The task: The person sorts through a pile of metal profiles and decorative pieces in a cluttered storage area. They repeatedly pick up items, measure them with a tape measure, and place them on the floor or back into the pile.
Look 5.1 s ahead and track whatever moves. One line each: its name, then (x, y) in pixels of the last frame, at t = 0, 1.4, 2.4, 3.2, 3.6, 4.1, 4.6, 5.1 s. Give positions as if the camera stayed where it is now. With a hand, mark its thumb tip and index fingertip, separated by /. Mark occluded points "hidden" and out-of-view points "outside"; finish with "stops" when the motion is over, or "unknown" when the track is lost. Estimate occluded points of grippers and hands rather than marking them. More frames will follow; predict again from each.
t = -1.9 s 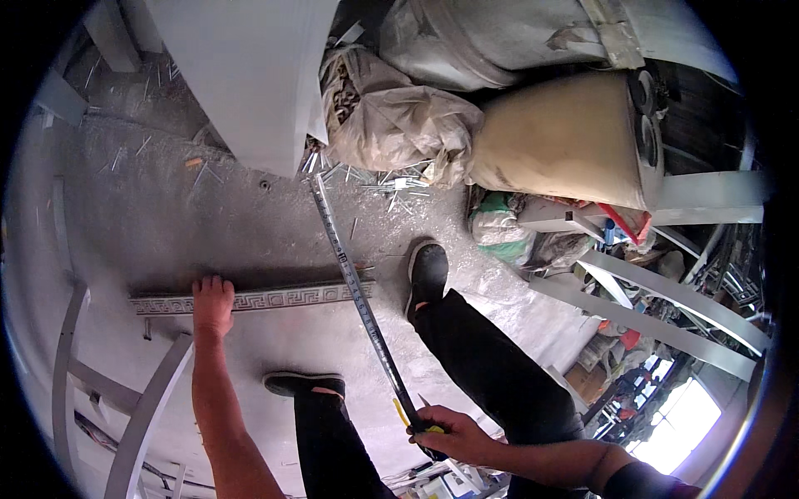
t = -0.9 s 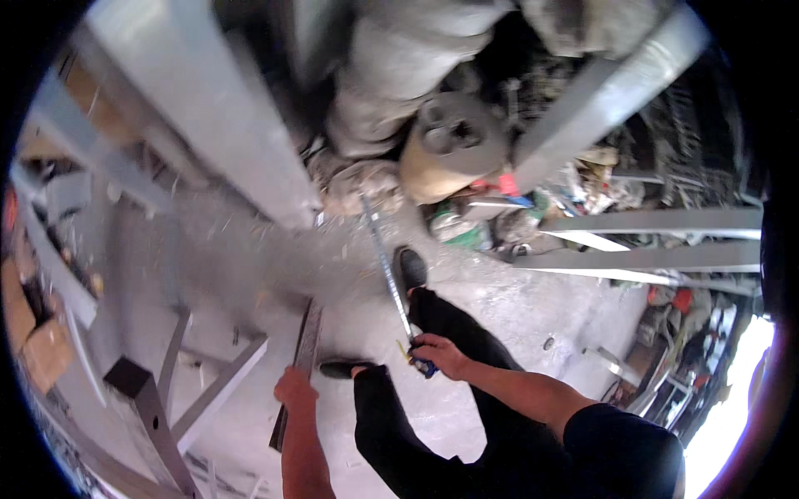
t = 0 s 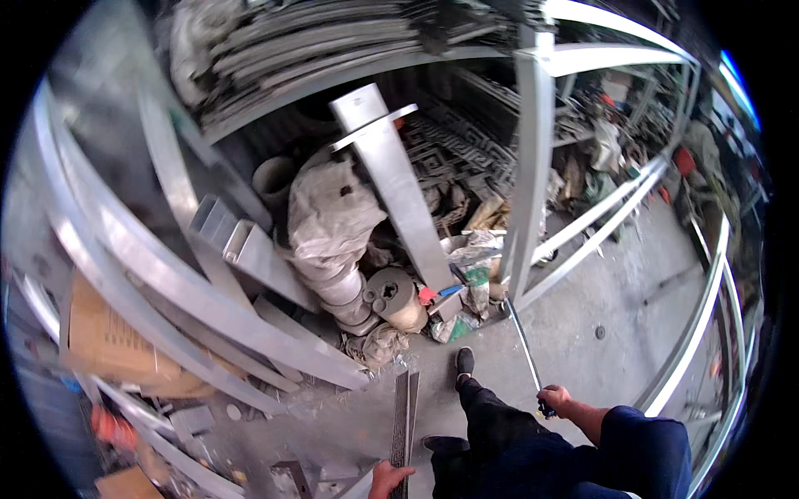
blue and yellow tape measure: (547, 405) (558, 366) (560, 382) (597, 368) (612, 345) (607, 338) (613, 306) (618, 308)
Greek-key patterned metal strips: (404, 437) (316, 35) outside hidden hidden hidden hidden hidden
left hand: (411, 470)/(399, 469) (341, 185)/(297, 138) outside (524, 27)/(534, 5) outside outside (431, 0)/outside (453, 4)/outside
right hand: (540, 396)/(540, 396) (551, 356)/(548, 359) (560, 371)/(560, 372) (598, 357)/(596, 360) (610, 333)/(607, 335) (606, 326)/(604, 330) (611, 296)/(610, 299) (614, 297)/(614, 302)

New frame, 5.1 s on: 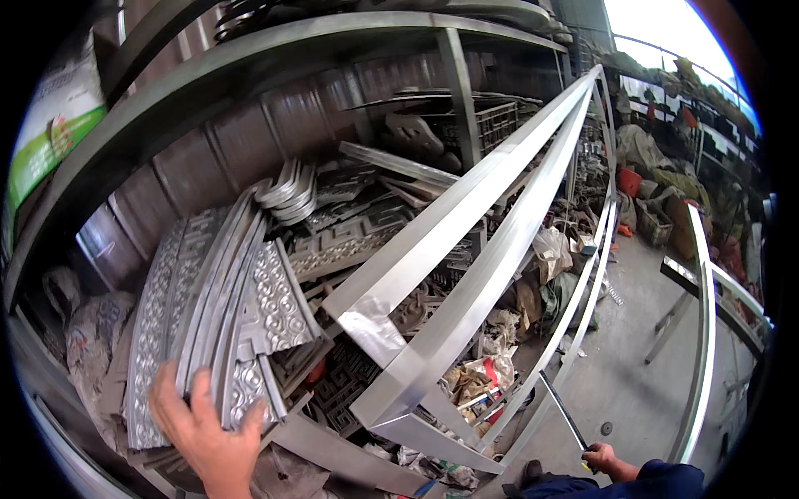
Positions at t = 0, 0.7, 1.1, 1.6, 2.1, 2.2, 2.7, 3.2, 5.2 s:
blue and yellow tape measure: (592, 462) (591, 407) (610, 407) (597, 415) (580, 398) (580, 398) (565, 401) (556, 394) (580, 395)
bundle of curved metal profiles: (221, 287) (252, 277) stops
S-curved metal profile: (399, 163) (396, 199) (378, 200) (311, 169) (311, 194) (337, 208) (219, 154) (125, 220) (177, 302)
left hand: (241, 408)/(195, 381) (431, 189)/(398, 204) (399, 191)/(382, 194) (301, 176)/(284, 165) (316, 239)/(291, 251) (358, 238)/(325, 239) unknown
right hand: (584, 456)/(587, 455) (586, 401)/(585, 401) (600, 400)/(600, 402) (587, 410)/(588, 412) (573, 392)/(572, 393) (571, 393)/(571, 394) (557, 400)/(558, 401) (546, 394)/(546, 394) (572, 397)/(574, 397)

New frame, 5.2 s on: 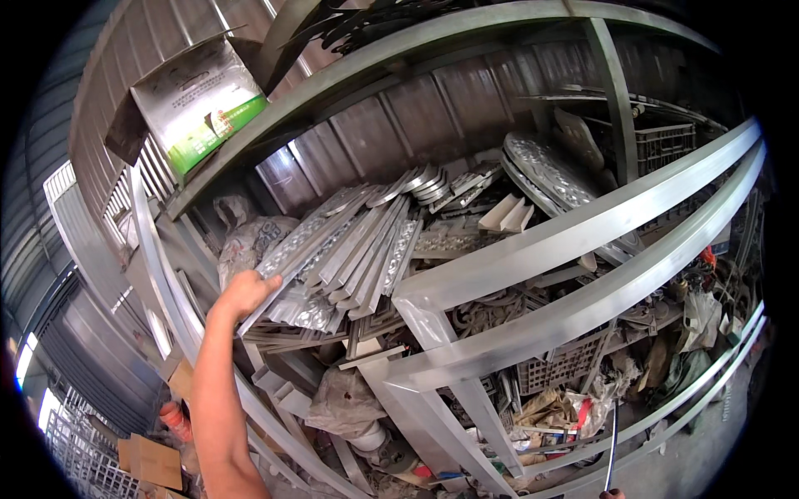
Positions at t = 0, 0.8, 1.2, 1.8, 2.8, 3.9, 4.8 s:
S-curved metal profile: (312, 247) (311, 259) (307, 251) (315, 242) (298, 271) (293, 261) (269, 350)
S-curved metal profile: hidden hidden hidden hidden hidden (301, 255) (262, 351)
left hand: (277, 282)/(261, 289) (288, 277)/(276, 283) (276, 287)/(252, 284) (279, 271)/(263, 266) (285, 275)/(271, 290) (276, 374)/(260, 359) outside/(286, 483)
right hand: (600, 492)/(603, 493) (601, 490)/(602, 488) (601, 485)/(602, 487) (599, 491)/(600, 491) (600, 484)/(599, 485) (596, 489)/(596, 490) (590, 488)/(587, 484)

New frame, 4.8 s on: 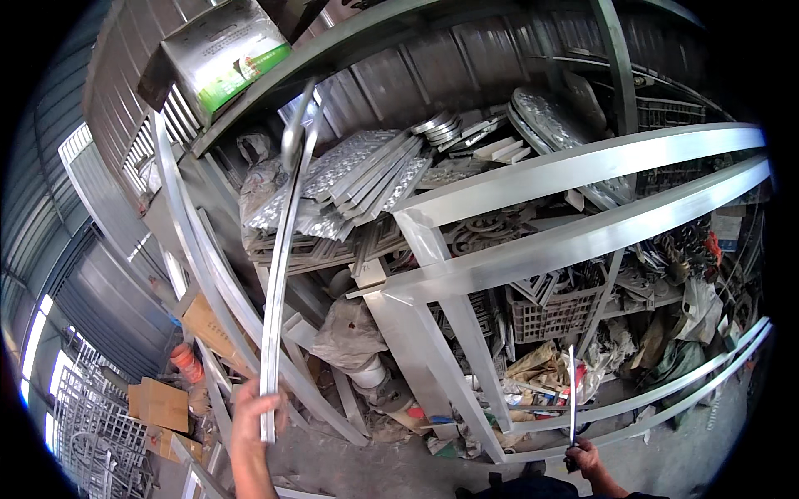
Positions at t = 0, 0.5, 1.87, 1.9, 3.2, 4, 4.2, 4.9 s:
blue and yellow tape measure: (573, 459) (425, 428) (428, 328) (422, 329) (426, 329) (407, 336) (400, 332) (410, 322)
S-curved metal profile: (281, 256) (289, 311) (428, 295) (423, 297) (407, 302) (425, 295) (421, 290) (430, 274)
S-curved metal profile: (275, 256) (257, 317) (215, 438) (221, 450) (259, 462) (258, 461) (255, 458) (240, 452)
left hand: (273, 400)/(282, 387) (272, 494)/(304, 476) (271, 452)/(266, 445) (265, 452)/(261, 446) (254, 463)/(249, 454) (262, 457)/(254, 446) (265, 454)/(255, 442) (268, 449)/(265, 443)
right hand: (571, 450)/(568, 446) (407, 418)/(404, 403) (422, 296)/(421, 307) (418, 298)/(418, 308) (417, 294)/(418, 307) (398, 303)/(396, 314) (391, 303)/(388, 310) (390, 323)/(395, 295)

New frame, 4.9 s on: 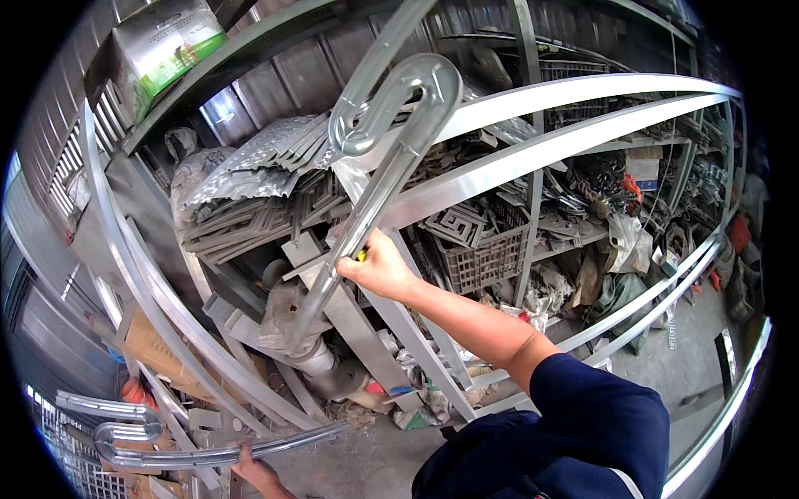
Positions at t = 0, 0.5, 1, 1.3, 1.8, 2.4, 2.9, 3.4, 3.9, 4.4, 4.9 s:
blue and yellow tape measure: (360, 258) (334, 290) (337, 263) (321, 257) (331, 249) (392, 233) (378, 234) (376, 242) (322, 299) (299, 407) (308, 438)
S-curved metal profile: (371, 210) (338, 222) (317, 226) (293, 228) (299, 235) (324, 254) (333, 258) (353, 267) (349, 293) (326, 384) (336, 418)
S-curved metal profile: (218, 458) (248, 421) (250, 405) (311, 385) (318, 386) (252, 390) (209, 345) (202, 233) (348, 146) (488, 168) (490, 213)
left hand: (245, 446)/(241, 441) (290, 417)/(274, 403) (289, 407)/(269, 400) (348, 394)/(331, 388) (358, 389)/(340, 389) (299, 390)/(273, 397) (241, 377)/(221, 384) (194, 279)/(166, 258) (354, 170)/(331, 135) (504, 178)/(489, 150) (536, 198)/(528, 189)
right hand: (342, 261)/(341, 236) (301, 274)/(310, 253) (301, 275)/(321, 256) (290, 281)/(312, 249) (311, 267)/(316, 225) (372, 251)/(356, 230) (366, 249)/(352, 238) (364, 264)/(354, 254) (315, 326)/(307, 313) (293, 431)/(289, 416) (314, 439)/(311, 426)

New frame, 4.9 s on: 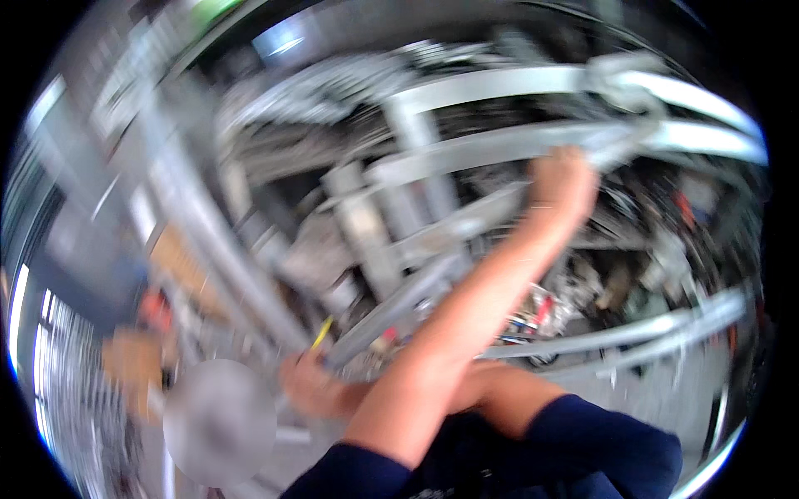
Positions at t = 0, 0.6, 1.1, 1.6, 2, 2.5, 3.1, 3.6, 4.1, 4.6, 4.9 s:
blue and yellow tape measure: (310, 364) (319, 351) (348, 329) (424, 314) (490, 283) (465, 258) (383, 269) (423, 152) (372, 179) (354, 197) (395, 176)
S-curved metal profile: (343, 349) (330, 361) (325, 357) (440, 314) (496, 295) (472, 272) (388, 295) (278, 311) (268, 347) (252, 347) (234, 354)
S-curved metal profile: (556, 178) (547, 172) (539, 138) (458, 67) (447, 48) (453, 51) (443, 77) (453, 65) (427, 82) (405, 92) (458, 74)
left hand: (607, 179)/(601, 167) (579, 165)/(568, 148) (563, 156)/(544, 122) (498, 68)/(476, 54) (483, 47)/(462, 40) (482, 72)/(469, 46) (376, 344)/(353, 328) (273, 410)/(247, 393) (244, 424)/(230, 416) (220, 411)/(202, 396) (218, 397)/(200, 389)
right hand: (315, 367)/(315, 352) (307, 376)/(308, 366) (329, 351)/(329, 340) (403, 337)/(403, 327) (470, 311)/(470, 303) (452, 289)/(454, 279) (375, 322)/(365, 307) (404, 93)/(390, 134) (362, 140)/(338, 144) (350, 166)/(330, 160) (380, 144)/(367, 136)

